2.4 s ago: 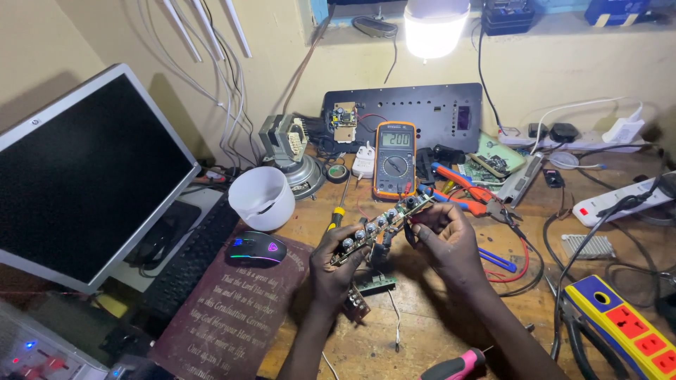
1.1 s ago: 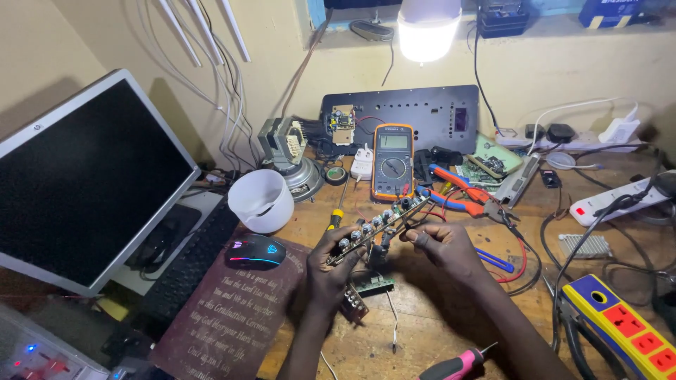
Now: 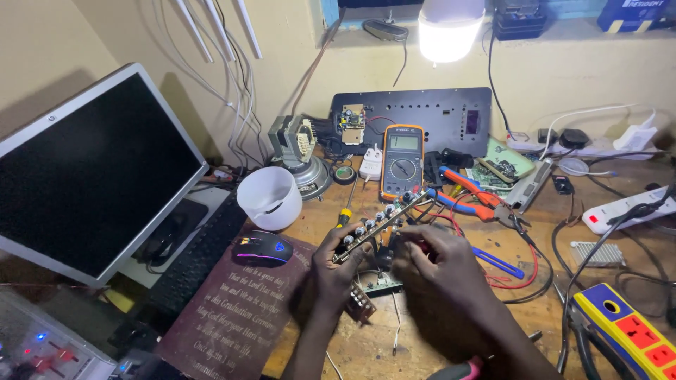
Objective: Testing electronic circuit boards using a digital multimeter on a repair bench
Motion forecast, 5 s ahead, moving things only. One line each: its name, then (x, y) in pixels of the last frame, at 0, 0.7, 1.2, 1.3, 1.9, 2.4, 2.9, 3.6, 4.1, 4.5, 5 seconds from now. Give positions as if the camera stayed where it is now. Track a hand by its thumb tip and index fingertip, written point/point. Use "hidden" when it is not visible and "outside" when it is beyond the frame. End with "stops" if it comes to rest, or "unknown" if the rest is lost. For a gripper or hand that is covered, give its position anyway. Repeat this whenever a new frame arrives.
black alligator clip test lead: (401, 234) (415, 238) (418, 234) (416, 229) (406, 228) (410, 234) (413, 236) stops
red alligator clip test lead: (425, 249) (440, 245) (439, 246) (438, 247) (432, 252) (428, 256) (433, 267) hidden hidden hidden hidden
right hand: (409, 248)/(398, 233) (423, 229)/(436, 226) (421, 231)/(431, 227) (434, 232)/(433, 217) (403, 228)/(396, 245) (411, 232)/(398, 240) (410, 241)/(413, 246) (412, 245)/(416, 247) stops

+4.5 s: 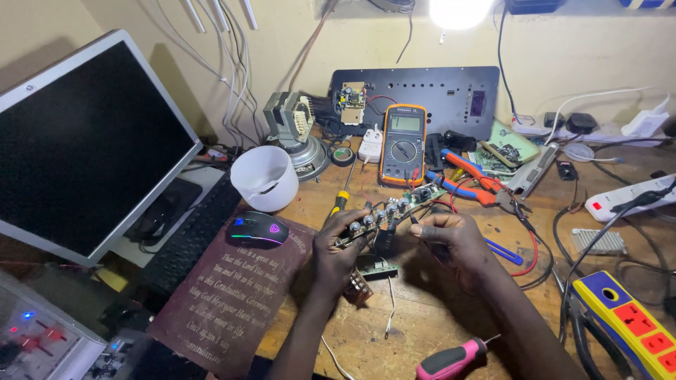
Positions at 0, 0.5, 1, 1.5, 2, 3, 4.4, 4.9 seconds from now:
long circuit board with potentiometer knobs: (389, 214) (389, 214) (388, 214) (387, 213) (385, 210) (366, 200) (371, 209) (370, 209)
black alligator clip test lead: (414, 221) (415, 221) (414, 219) (416, 220) (413, 219) (395, 200) (411, 206) (405, 205)
red alligator clip test lead: hidden hidden hidden hidden (464, 216) (391, 222) (398, 205) (394, 209)
left hand: (377, 233)/(367, 211) (378, 234)/(368, 213) (376, 233)/(365, 210) (374, 231)/(362, 209) (372, 230)/(361, 208) (354, 219)/(342, 205) (365, 226)/(354, 206) (364, 224)/(353, 205)
right hand: (411, 231)/(414, 234) (412, 232)/(415, 235) (411, 227)/(410, 231) (421, 225)/(416, 216) (466, 220)/(451, 202) (381, 228)/(387, 217) (403, 208)/(432, 213) (389, 209)/(413, 210)

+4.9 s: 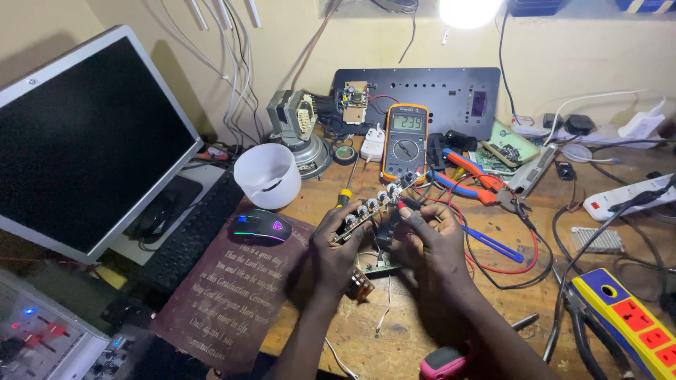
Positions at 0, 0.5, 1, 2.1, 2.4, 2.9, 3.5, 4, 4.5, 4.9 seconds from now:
long circuit board with potentiometer knobs: (377, 207) (378, 208) (385, 212) (410, 200) stops
black alligator clip test lead: (412, 204) (411, 208) (416, 215) (426, 216) stops
red alligator clip test lead: (401, 207) (400, 217) (406, 225) (412, 224) stops
left hand: (371, 222)/(360, 203) (369, 225)/(358, 206) (380, 233)/(369, 208) (409, 201)/(403, 194) (412, 197)/(411, 195) (414, 202)/(408, 193) (414, 198)/(416, 195) (416, 197)/(414, 188) (413, 195)/(406, 198) (416, 196)/(409, 195)
right hand: (396, 207)/(420, 209) (433, 197)/(440, 189) (435, 197)/(428, 189) (438, 192)/(437, 184) (435, 194)/(434, 186) (439, 190)/(439, 182) stops

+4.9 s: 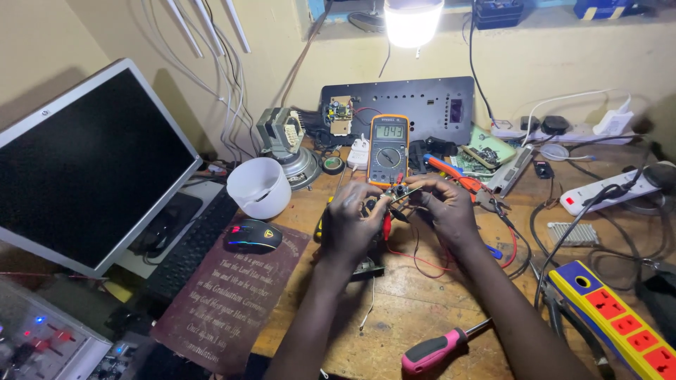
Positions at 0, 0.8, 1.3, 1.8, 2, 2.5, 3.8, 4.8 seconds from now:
red alligator clip test lead: (387, 226) (387, 224) (387, 225) (386, 224) (386, 223) (387, 225) (381, 212) (383, 212)
left hand: (388, 198)/(380, 196) (383, 198)/(386, 196) (382, 199)/(385, 194) (383, 197)/(377, 198) (383, 197)/(379, 197) (381, 198)/(381, 196) (370, 192)/(376, 188) (374, 194)/(378, 188)
right hand: (414, 192)/(413, 184) (414, 190)/(414, 183) (414, 190)/(414, 183) (414, 189)/(415, 182) (414, 189)/(415, 182) (415, 190)/(415, 182) (378, 221)/(384, 215) (382, 221)/(377, 222)

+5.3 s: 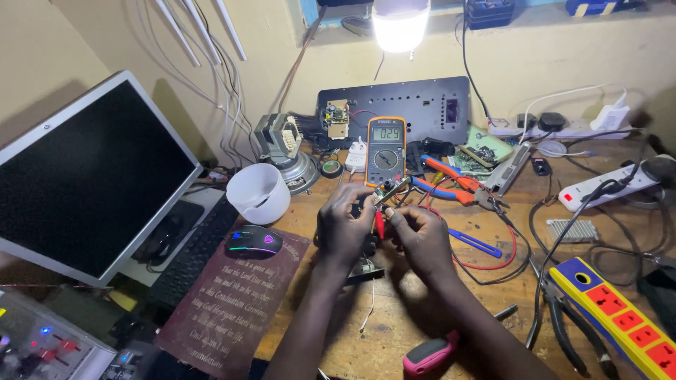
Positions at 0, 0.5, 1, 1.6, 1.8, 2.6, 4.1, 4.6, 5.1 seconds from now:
black alligator clip test lead: (394, 208) (398, 216) (397, 220) (397, 220) (398, 220) (400, 219) (409, 214) (401, 209) (397, 210)
left hand: (369, 197)/(374, 191) (379, 201)/(380, 197) (381, 202)/(371, 207) (383, 201)/(381, 201) (384, 202)/(381, 200) (381, 203)/(383, 200) (373, 210)/(384, 187) stops
right hand: (388, 214)/(385, 218) (416, 192)/(416, 175) (416, 194)/(415, 187) (416, 194)/(415, 187) (417, 193)/(417, 186) (420, 193)/(418, 186) (392, 216)/(397, 207) (394, 209)/(393, 205) (393, 212)/(389, 222)

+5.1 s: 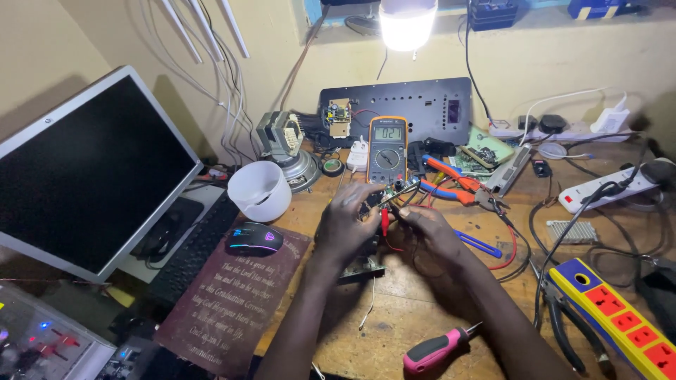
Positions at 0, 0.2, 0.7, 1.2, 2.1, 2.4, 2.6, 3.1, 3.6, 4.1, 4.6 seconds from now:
black alligator clip test lead: (398, 210) (396, 212) (394, 211) (393, 211) (405, 224) stops
red alligator clip test lead: (384, 220) (384, 221) (384, 218) (383, 218) (389, 229) stops
left hand: (373, 211)/(385, 188) (373, 211)/(385, 190) (373, 210)/(385, 189) (372, 211)/(385, 190) (385, 220)/(395, 200) (389, 203)/(390, 200) (392, 202)/(380, 207) (392, 204)/(384, 202) stops
right hand: (394, 212)/(390, 222) (400, 218)/(394, 221) (397, 214)/(393, 217) (399, 212)/(393, 216) (418, 194)/(418, 188) (418, 194)/(417, 189) (417, 195)/(417, 190) (416, 196)/(417, 191) (418, 194)/(419, 190) (419, 192)/(420, 188) (416, 192)/(430, 177)

